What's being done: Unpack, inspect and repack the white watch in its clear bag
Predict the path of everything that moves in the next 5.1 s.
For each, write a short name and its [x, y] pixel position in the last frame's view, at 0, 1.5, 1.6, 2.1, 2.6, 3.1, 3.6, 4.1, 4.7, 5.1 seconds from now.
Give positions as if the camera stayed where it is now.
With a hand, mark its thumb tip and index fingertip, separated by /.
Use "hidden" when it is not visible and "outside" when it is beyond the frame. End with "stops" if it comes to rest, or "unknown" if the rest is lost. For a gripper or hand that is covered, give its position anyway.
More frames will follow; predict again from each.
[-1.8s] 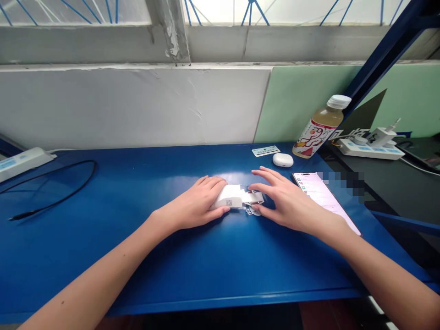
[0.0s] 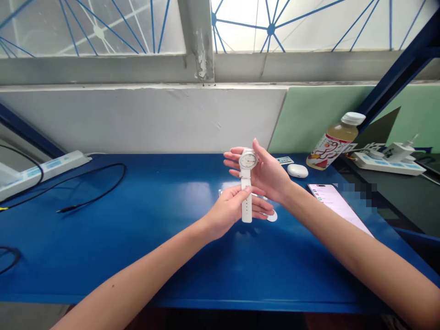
white wristwatch: [247, 176] [252, 177] [252, 177] [253, 182] [247, 186] stops
left hand: [257, 184]/[267, 195] [260, 188]/[266, 192] [261, 190]/[269, 196] [261, 189]/[269, 199] [255, 181]/[262, 189] [253, 183]/[257, 187] stops
right hand: [253, 137]/[232, 151] [252, 149]/[248, 157] [249, 152]/[243, 160] [243, 160]/[232, 163] [242, 161]/[229, 169] [288, 180]/[280, 163] [323, 191]/[317, 171] [322, 187]/[317, 183] stops

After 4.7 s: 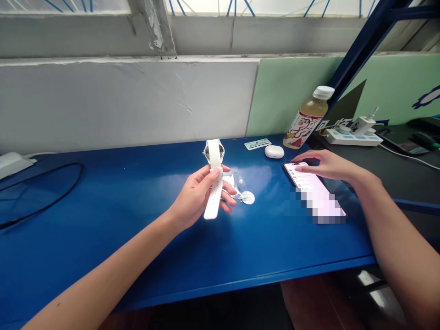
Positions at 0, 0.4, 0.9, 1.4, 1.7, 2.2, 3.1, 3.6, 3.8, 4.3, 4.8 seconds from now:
white wristwatch: [215, 173] [215, 173] [216, 173] [216, 174] [215, 172] [216, 173] [233, 185] [238, 182] [234, 179] [235, 179] [238, 171]
left hand: [223, 169]/[231, 171] [222, 170]/[230, 172] [222, 170]/[232, 172] [221, 169]/[231, 171] [222, 169]/[231, 171] [224, 170]/[232, 171] [245, 196]/[250, 203] [248, 196]/[258, 202] [246, 192]/[254, 198] [250, 195]/[257, 202] [256, 201]/[257, 199]
right hand: [297, 169]/[292, 163] [296, 169]/[291, 163] [299, 176]/[291, 163] [316, 192]/[310, 153] [324, 201]/[312, 161] [295, 167]/[288, 140] [225, 158]/[211, 157] [232, 153]/[219, 145] [228, 145]/[209, 144] [235, 146]/[213, 148] [233, 149]/[228, 150]

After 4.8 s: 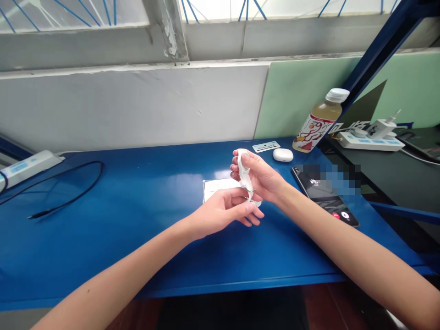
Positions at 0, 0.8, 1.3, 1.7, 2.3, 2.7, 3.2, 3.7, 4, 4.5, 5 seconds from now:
white wristwatch: [245, 174] [239, 180] [252, 164] [249, 162] [235, 175] [240, 181] [240, 172] [237, 180] [244, 180] [243, 180] [242, 185]
clear plastic bag with white card and tag: [221, 188] [221, 188] [221, 188] [221, 188] [221, 188] [221, 188] [221, 188] [221, 188] [229, 195] [226, 189] [228, 190]
left hand: [262, 204]/[263, 202] [245, 188]/[262, 204] [247, 191]/[257, 195] [246, 182]/[257, 187] [247, 188]/[249, 200] [257, 194]/[259, 204] [240, 178]/[245, 189] [234, 188]/[238, 180] [240, 203]/[239, 173] [229, 196]/[233, 176] [229, 196]/[235, 183]
right hand: [241, 153]/[236, 154] [238, 151]/[215, 155] [259, 140]/[241, 137] [250, 141]/[243, 140] [230, 163]/[220, 162] [243, 148]/[220, 157] [245, 147]/[226, 150] [243, 180]/[240, 173] [252, 177]/[249, 173] [251, 181]/[247, 175] [248, 191]/[241, 185]

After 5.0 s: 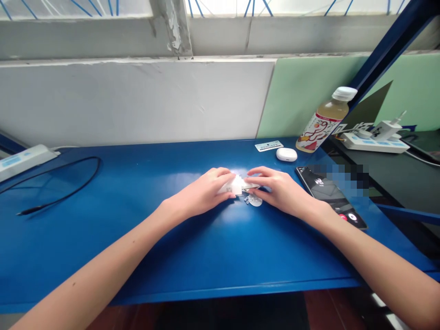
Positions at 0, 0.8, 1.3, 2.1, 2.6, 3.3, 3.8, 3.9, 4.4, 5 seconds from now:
white wristwatch: [245, 184] [241, 185] hidden hidden hidden hidden hidden hidden hidden [236, 178]
left hand: [232, 195]/[238, 182] [230, 198]/[236, 180] [230, 197]/[237, 181] [231, 201]/[235, 183] [230, 201]/[234, 182] [230, 201]/[234, 182] [229, 202]/[234, 185] [229, 201]/[234, 185] [229, 200]/[234, 181] [223, 184]/[239, 177]
right hand: [251, 190]/[244, 184] [252, 189]/[244, 187] [247, 199]/[237, 193] [247, 194]/[239, 190] [244, 199]/[235, 192] [244, 199]/[234, 194] [238, 205]/[234, 202] [237, 203]/[235, 204] [251, 186]/[237, 175] [255, 174]/[252, 173]

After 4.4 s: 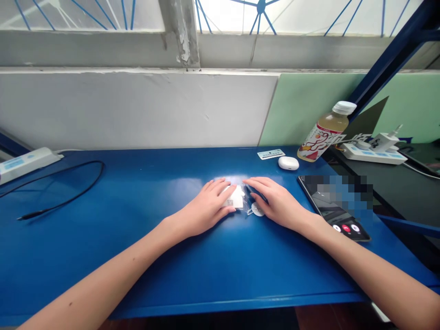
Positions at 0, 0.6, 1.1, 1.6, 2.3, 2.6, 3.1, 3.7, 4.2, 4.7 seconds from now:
white wristwatch: hidden [244, 188] [242, 197] [246, 200] [244, 201] [244, 200] [243, 198] [243, 198] [243, 198] [242, 194]
clear plastic bag with white card and tag: [235, 197] [242, 190] [238, 203] [245, 206] [243, 205] [244, 204] [243, 203] [243, 203] [243, 203] [238, 196]
left hand: [234, 209]/[239, 189] [231, 194]/[246, 186] [236, 194]/[239, 195] [223, 189]/[224, 185] [227, 193]/[225, 181] [238, 228]/[234, 183] [238, 231]/[233, 183] [236, 228]/[233, 181] [237, 229]/[234, 180] [220, 196]/[226, 179]
right hand: [255, 195]/[242, 183] [262, 184]/[258, 182] [253, 186]/[247, 183] [257, 187]/[252, 183] [251, 227]/[245, 182] [259, 232]/[249, 181] [259, 231]/[252, 179] [258, 228]/[250, 179] [257, 227]/[249, 176] [258, 207]/[250, 180]

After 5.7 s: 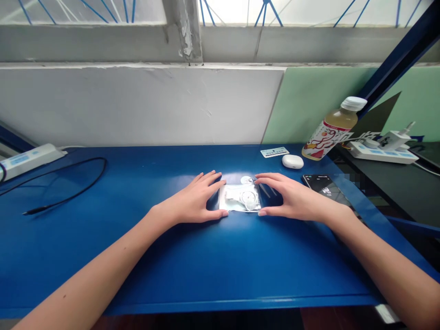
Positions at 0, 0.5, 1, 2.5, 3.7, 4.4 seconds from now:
left hand: [228, 216]/[226, 183] [229, 216]/[227, 183] [230, 219]/[230, 183] [233, 212]/[232, 183] [235, 213]/[233, 188] [233, 210]/[230, 185]
right hand: [261, 215]/[254, 183] [261, 215]/[254, 184] [261, 213]/[254, 185] [254, 209]/[248, 184] [263, 197]/[243, 186] [268, 193]/[260, 194]

